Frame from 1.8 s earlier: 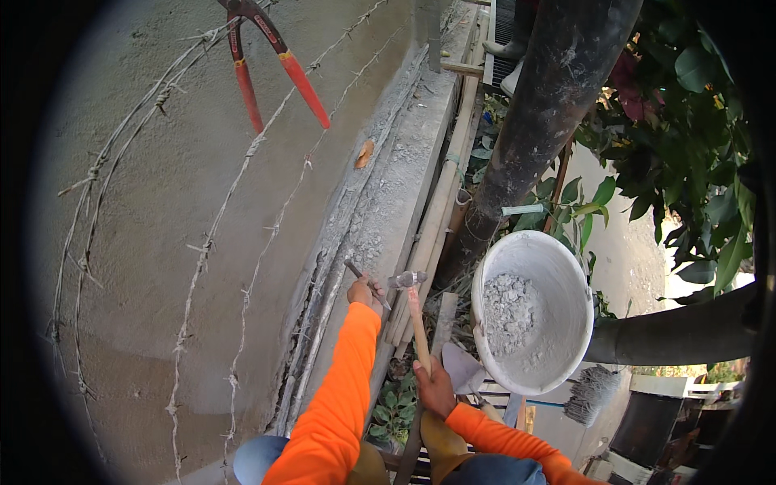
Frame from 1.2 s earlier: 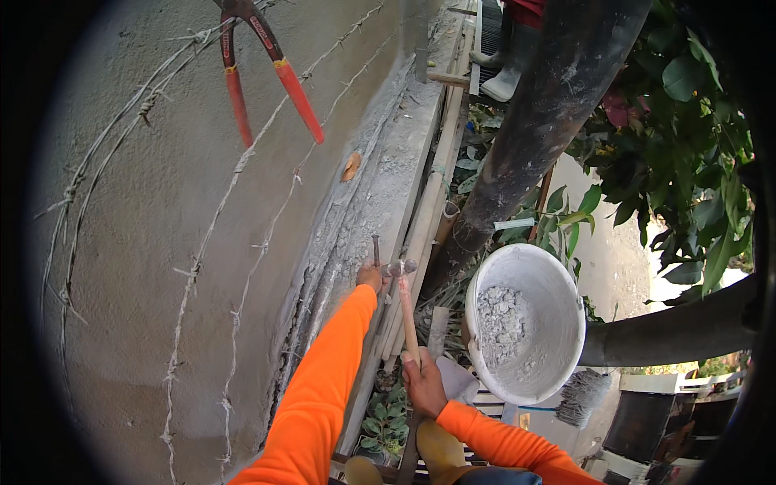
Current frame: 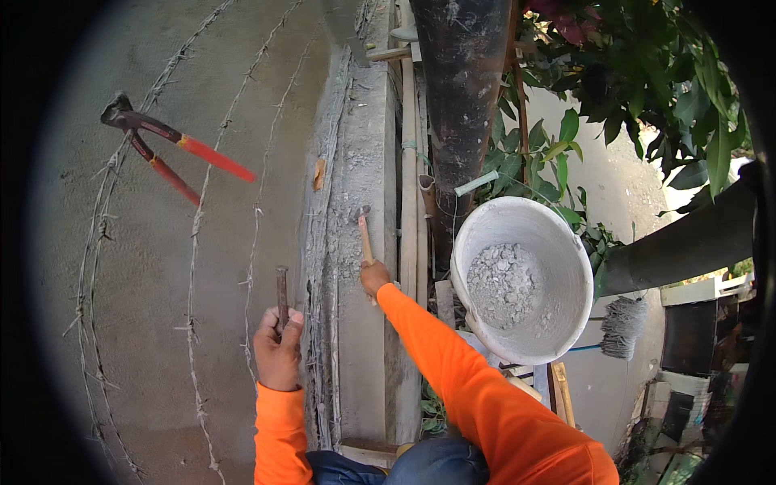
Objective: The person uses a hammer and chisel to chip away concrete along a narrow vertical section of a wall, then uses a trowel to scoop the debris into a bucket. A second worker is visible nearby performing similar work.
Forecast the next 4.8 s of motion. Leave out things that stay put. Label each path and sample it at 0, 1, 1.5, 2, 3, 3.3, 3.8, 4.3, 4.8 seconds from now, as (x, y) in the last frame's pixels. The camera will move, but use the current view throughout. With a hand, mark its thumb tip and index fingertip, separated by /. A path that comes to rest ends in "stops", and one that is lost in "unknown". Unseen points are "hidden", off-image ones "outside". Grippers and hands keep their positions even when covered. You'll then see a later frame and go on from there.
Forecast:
wooden-handled hammer: (366, 242) (371, 228) (359, 249) (374, 251) (384, 237) (367, 225) (364, 233) (322, 301) (497, 383)
steel chisel: (283, 309) (249, 317) (237, 317) (225, 323) (215, 334) (204, 347) (227, 322) (329, 291) (516, 388)
pointed trowel with wooden handle: (495, 366) (495, 366) (495, 366) (495, 366) (495, 366) (495, 366) (495, 366) (495, 366) (472, 348)
left hand: (296, 316)/(294, 321) (265, 323)/(264, 329) (256, 320)/(256, 323) (243, 325)/(243, 327) (232, 337)/(230, 334) (221, 344)/(217, 339) (248, 323)/(249, 329) (352, 305)/(339, 295) (498, 417)/(485, 380)
right hand: (362, 258)/(363, 267) (364, 257)/(367, 264) (361, 268)/(368, 276) (371, 264)/(378, 271) (379, 244)/(382, 257) (361, 234)/(366, 245) (364, 254)/(371, 258) (381, 378)/(384, 339) (499, 393)/(508, 370)

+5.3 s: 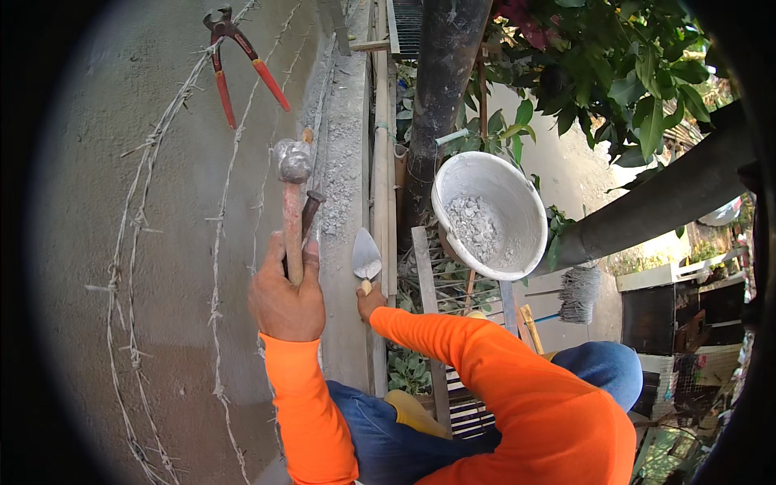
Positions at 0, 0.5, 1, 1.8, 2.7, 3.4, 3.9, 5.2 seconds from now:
wooden-handled hammer: (292, 230) (237, 273) (252, 267) (268, 215) (236, 265) (248, 267) (258, 264) (236, 277)
steel chisel: (306, 224) (256, 270) (273, 265) (285, 219) (264, 263) (277, 269) (288, 262) (269, 278)
pointed trowel with wooden handle: (366, 273) (339, 227) (345, 213) (438, 204) (355, 195) (352, 208) (354, 197) (344, 237)
left hand: (313, 244)/(298, 234) (276, 277)/(260, 262) (292, 272)/(279, 261) (300, 228)/(289, 217) (288, 268)/(274, 262) (301, 274)/(285, 267) (313, 269)/(299, 260) (296, 278)/(280, 273)
right hand: (357, 287)/(370, 284) (328, 235)/(342, 232) (334, 221)/(344, 218) (443, 223)/(427, 221) (357, 212)/(361, 204) (342, 218)/(351, 213) (357, 215)/(362, 205) (333, 252)/(338, 245)

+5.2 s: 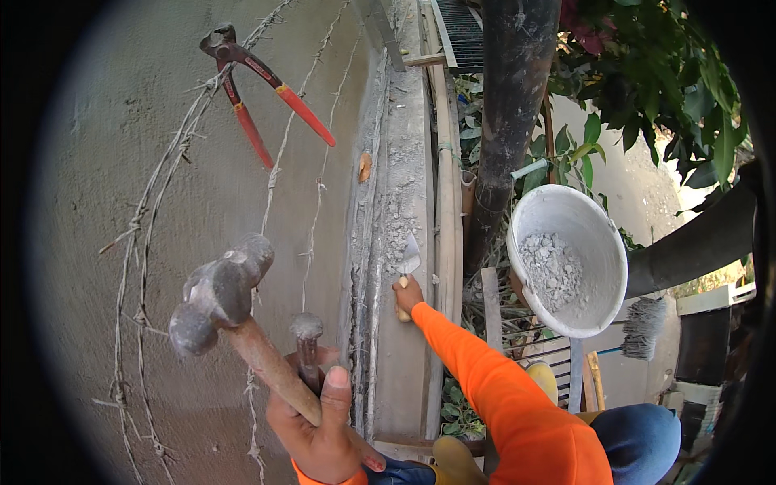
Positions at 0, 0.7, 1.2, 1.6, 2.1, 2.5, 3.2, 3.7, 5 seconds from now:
wooden-handled hammer: (269, 364) (282, 349) (309, 320) (294, 310) (274, 333) (275, 342) (281, 338) (279, 352) (306, 296)
steel chisel: (309, 366) (316, 352) (336, 321) (319, 302) (305, 330) (306, 342) (316, 334) (316, 347) (337, 296)
pointed trowel with wooden handle: (406, 270) (408, 256) (413, 254) (512, 245) (430, 223) (418, 226) (435, 297) (409, 289) (458, 254)
left hand: (341, 371)/(323, 357) (345, 364)/(334, 349) (358, 340)/(347, 321) (340, 317)/(333, 301) (328, 345)/(320, 331) (329, 355)/(319, 338) (344, 348)/(333, 332) (344, 360)/(330, 342) (363, 311)/(356, 298)
right hand: (394, 286)/(400, 278) (397, 271)/(399, 271) (401, 271)/(405, 269) (518, 269)/(506, 271) (422, 246)/(430, 238) (420, 253)/(422, 249) (424, 304)/(435, 301) (398, 299)/(404, 297) (468, 271)/(455, 282)

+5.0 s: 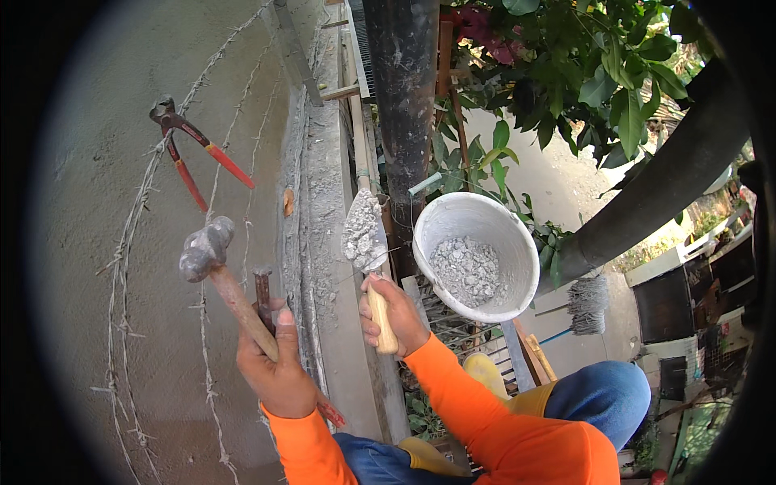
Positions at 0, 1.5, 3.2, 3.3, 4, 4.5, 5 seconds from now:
wooden-handled hammer: (241, 308) (221, 345) (322, 235) (331, 235) (364, 268) (375, 331) (384, 324)
steel chisel: (264, 306) (249, 339) (336, 230) (342, 229) (317, 258) (292, 310) (311, 305)
pointed trowel with wooden handle: (370, 267) (336, 319) (478, 291) stops
left hand: (284, 314)/(280, 307) (272, 342)/(263, 336) (343, 250)/(335, 243) (349, 249)/(341, 242) (336, 264)/(312, 265) (314, 319)/(288, 322) (330, 313)/(301, 318)
right hand: (378, 279)/(369, 291) (327, 330)/(331, 328) (492, 289)/(477, 292) (495, 296)/(487, 297) (365, 312)/(374, 311) (380, 360)/(386, 356) (386, 356)/(395, 355)

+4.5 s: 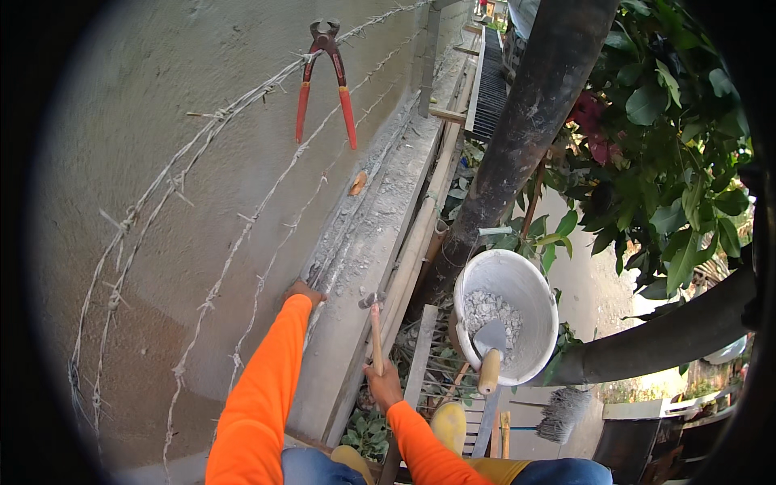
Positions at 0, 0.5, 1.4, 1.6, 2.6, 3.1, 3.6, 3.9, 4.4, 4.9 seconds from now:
wooden-handled hammer: (376, 337) (388, 335) (396, 284) (385, 278) (358, 261) (359, 268) (348, 270) (350, 269) (344, 275) (349, 263)
steel chisel: (310, 278) (329, 283) (332, 208) (325, 218) (316, 239) (318, 252) (310, 251) stops
left hand: (326, 297)/(300, 287) (343, 300)/(312, 290) (335, 216)/(334, 209) (326, 223)/(329, 214) (314, 240)/(315, 233) (317, 251)/(318, 247) (309, 252)/(311, 248) stops
right hand: (366, 365)/(373, 364) (374, 364)/(382, 367) (384, 319)/(385, 327) (377, 307)/(380, 317) (365, 286)/(374, 291) (366, 296)/(373, 300) (356, 298)/(365, 300) stops

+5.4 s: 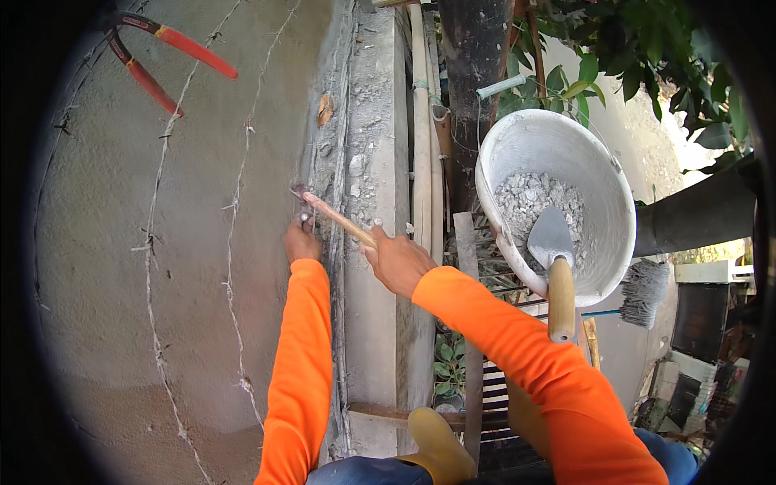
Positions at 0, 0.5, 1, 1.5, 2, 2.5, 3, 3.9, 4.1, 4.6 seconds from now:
wooden-handled hammer: (338, 218) (351, 204) (335, 186) (324, 164) (323, 167) (322, 170) (330, 191) (335, 182) (335, 193) (339, 179)
steel chisel: (306, 222) (288, 212) (294, 174) (295, 172) (297, 171) (298, 173) (297, 177) (300, 180) stops
left hand: (304, 219)/(306, 217) (288, 211)/(291, 205) (291, 173)/(293, 167) (292, 169)/(292, 163) (293, 171)/(291, 167) (295, 170)/(294, 165) (297, 175)/(295, 172) stops
right hand: (367, 248)/(380, 242) (367, 237)/(382, 237) (354, 213)/(371, 210) (349, 207)/(363, 201) (342, 204)/(357, 194) (348, 207)/(362, 204) (353, 218)/(367, 212) (356, 223)/(372, 220) (357, 226)/(373, 221) (358, 216)/(371, 216)

